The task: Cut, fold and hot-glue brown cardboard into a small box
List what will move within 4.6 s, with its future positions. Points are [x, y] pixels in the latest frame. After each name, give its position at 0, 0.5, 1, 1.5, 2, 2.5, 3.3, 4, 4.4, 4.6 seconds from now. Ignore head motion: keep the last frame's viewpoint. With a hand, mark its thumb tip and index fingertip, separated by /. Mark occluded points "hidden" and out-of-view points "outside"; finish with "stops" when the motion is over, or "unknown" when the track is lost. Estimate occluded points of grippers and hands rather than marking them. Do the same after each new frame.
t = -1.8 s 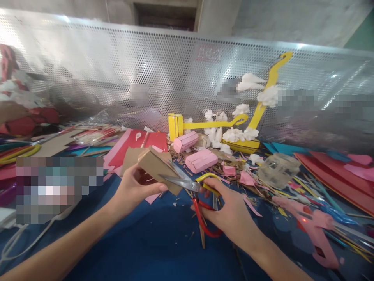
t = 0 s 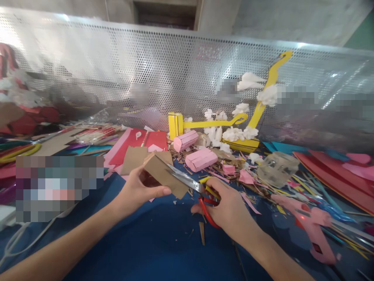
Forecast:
small brown cardboard box: [167, 176] [164, 173] [163, 174] [165, 175] [168, 178] [168, 178] [171, 183] [172, 186] stops
scissors with red and yellow handles: [199, 188] [198, 188] [198, 190] [199, 190] [196, 190] [196, 188] [196, 191] [192, 190] stops
left hand: [174, 192]/[168, 173] [171, 188]/[164, 171] [172, 192]/[164, 173] [172, 192]/[164, 172] [175, 197]/[170, 174] [174, 195]/[169, 173] [177, 202]/[174, 176] [178, 207]/[178, 178] stops
right hand: [190, 203]/[204, 195] [188, 205]/[200, 189] [190, 203]/[207, 203] [187, 208]/[201, 189] [191, 202]/[202, 199] [189, 206]/[201, 196] [191, 208]/[205, 208] [190, 207]/[191, 193] [195, 206]/[196, 203] [196, 206]/[198, 206]

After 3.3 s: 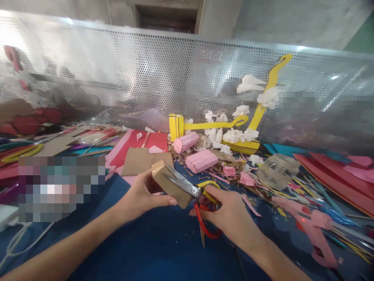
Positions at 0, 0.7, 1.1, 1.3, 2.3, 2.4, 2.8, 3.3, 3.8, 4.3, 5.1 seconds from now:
small brown cardboard box: [172, 184] [173, 187] [173, 188] [173, 187] [173, 192] [174, 192] [174, 193] [174, 193] [169, 177] [162, 170] [160, 167]
scissors with red and yellow handles: [197, 193] [193, 192] [193, 193] [193, 193] [192, 195] [192, 195] [193, 198] [195, 197] [212, 186] [200, 188] [198, 186]
left hand: [178, 203]/[175, 177] [179, 208]/[179, 180] [177, 208]/[178, 182] [177, 207]/[179, 181] [178, 214]/[179, 187] [179, 213]/[179, 187] [179, 215]/[178, 189] [179, 213]/[180, 187] [172, 186]/[170, 168] [168, 184]/[167, 170] [166, 183]/[162, 164]
right hand: [192, 210]/[205, 209] [191, 208]/[192, 194] [195, 208]/[197, 205] [197, 208]/[199, 208] [190, 209]/[194, 201] [188, 210]/[197, 204] [188, 213]/[202, 214] [189, 211]/[210, 218] [198, 200]/[204, 192] [198, 199]/[202, 187] [200, 198]/[203, 188]

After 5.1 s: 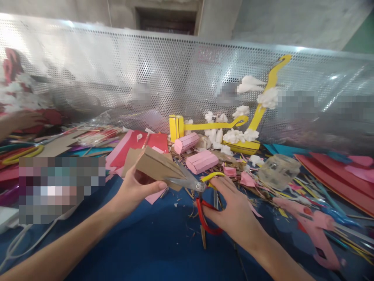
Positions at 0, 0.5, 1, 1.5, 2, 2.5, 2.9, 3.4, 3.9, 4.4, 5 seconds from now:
small brown cardboard box: [160, 168] [160, 168] [162, 169] [161, 170] [162, 170] [162, 170] [162, 169] [163, 172] [162, 170] [166, 176] [167, 178]
left hand: [166, 184]/[162, 165] [166, 183]/[161, 164] [168, 184]/[161, 165] [170, 188]/[162, 168] [170, 187]/[162, 167] [167, 183]/[160, 165] [169, 183]/[161, 166] [171, 190]/[163, 169] [168, 186]/[162, 165] [172, 196]/[166, 175] [173, 198]/[167, 174]
right hand: [201, 199]/[204, 189] [205, 201]/[209, 201] [196, 204]/[205, 190] [201, 200]/[203, 196] [206, 203]/[206, 201] [195, 202]/[209, 190] [201, 201]/[200, 188] [203, 204]/[203, 202] [200, 204]/[202, 202] [196, 208]/[198, 194] [205, 203]/[204, 205]

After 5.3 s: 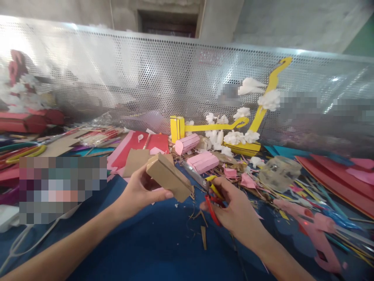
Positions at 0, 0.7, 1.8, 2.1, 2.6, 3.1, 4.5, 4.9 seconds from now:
small brown cardboard box: [169, 177] [167, 172] [167, 175] [167, 176] [166, 174] [162, 169] [166, 179] [166, 178]
scissors with red and yellow handles: [206, 187] [198, 187] [195, 191] [195, 191] [210, 185] [197, 187] [195, 192] [195, 190]
left hand: [174, 194]/[168, 171] [172, 187]/[165, 169] [173, 194]/[166, 172] [172, 194]/[165, 173] [171, 188]/[165, 167] [167, 185]/[163, 166] [173, 198]/[165, 170] [173, 196]/[163, 169]
right hand: [198, 201]/[211, 195] [198, 203]/[205, 186] [203, 203]/[204, 196] [204, 203]/[205, 199] [202, 199]/[215, 190] [202, 200]/[205, 186] [205, 201]/[206, 195] [208, 200]/[203, 191]

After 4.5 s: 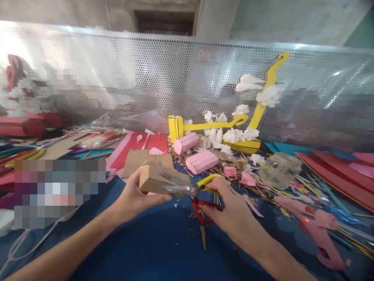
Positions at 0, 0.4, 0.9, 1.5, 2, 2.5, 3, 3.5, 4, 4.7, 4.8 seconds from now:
small brown cardboard box: [164, 179] [164, 178] [165, 177] [166, 179] [167, 181] [167, 183] [168, 183] [161, 174] [160, 170] [161, 168] [163, 172]
scissors with red and yellow handles: [194, 192] [194, 190] [201, 188] [192, 189] [193, 191] [192, 191] [194, 192] [210, 185] [205, 183] stops
left hand: [171, 198]/[163, 170] [171, 196]/[160, 169] [171, 193]/[164, 169] [173, 199]/[168, 168] [174, 201]/[169, 171] [172, 202]/[170, 175] [172, 203]/[169, 175] [163, 187]/[167, 164] [159, 180]/[165, 158] [154, 171]/[167, 163] [156, 171]/[167, 160]
right hand: [204, 201]/[204, 194] [207, 199]/[201, 191] [197, 204]/[207, 192] [196, 205]/[199, 192] [198, 205]/[199, 196] [198, 205]/[199, 198] [201, 204]/[203, 201] [198, 200]/[210, 189] [199, 199]/[209, 185] [196, 200]/[206, 185] [197, 198]/[205, 185]

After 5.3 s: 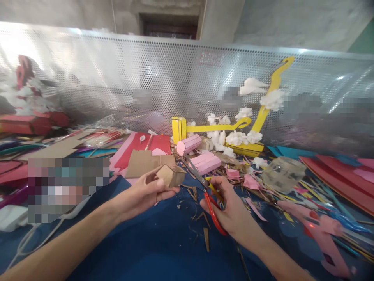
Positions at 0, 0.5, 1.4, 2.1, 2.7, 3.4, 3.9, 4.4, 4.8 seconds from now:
small brown cardboard box: [170, 176] [167, 178] [155, 167] [157, 173] [156, 173] [157, 181] [159, 184] [160, 184] [160, 186]
scissors with red and yellow handles: [205, 184] [204, 185] [198, 190] [197, 193] [197, 195] [198, 198] [200, 201] [201, 200] [202, 197]
left hand: [165, 176]/[175, 172] [160, 163]/[168, 167] [158, 166]/[154, 165] [167, 176]/[167, 168] [168, 178]/[166, 168] [170, 183]/[165, 173] [172, 186]/[168, 177] [173, 185]/[170, 176] [167, 186]/[169, 181]
right hand: [201, 199]/[208, 188] [199, 199]/[205, 190] [196, 204]/[200, 193] [201, 208]/[204, 197] [203, 210]/[206, 204] [196, 218]/[203, 198] [191, 215]/[212, 214] [193, 212]/[212, 217] [192, 210]/[208, 203]

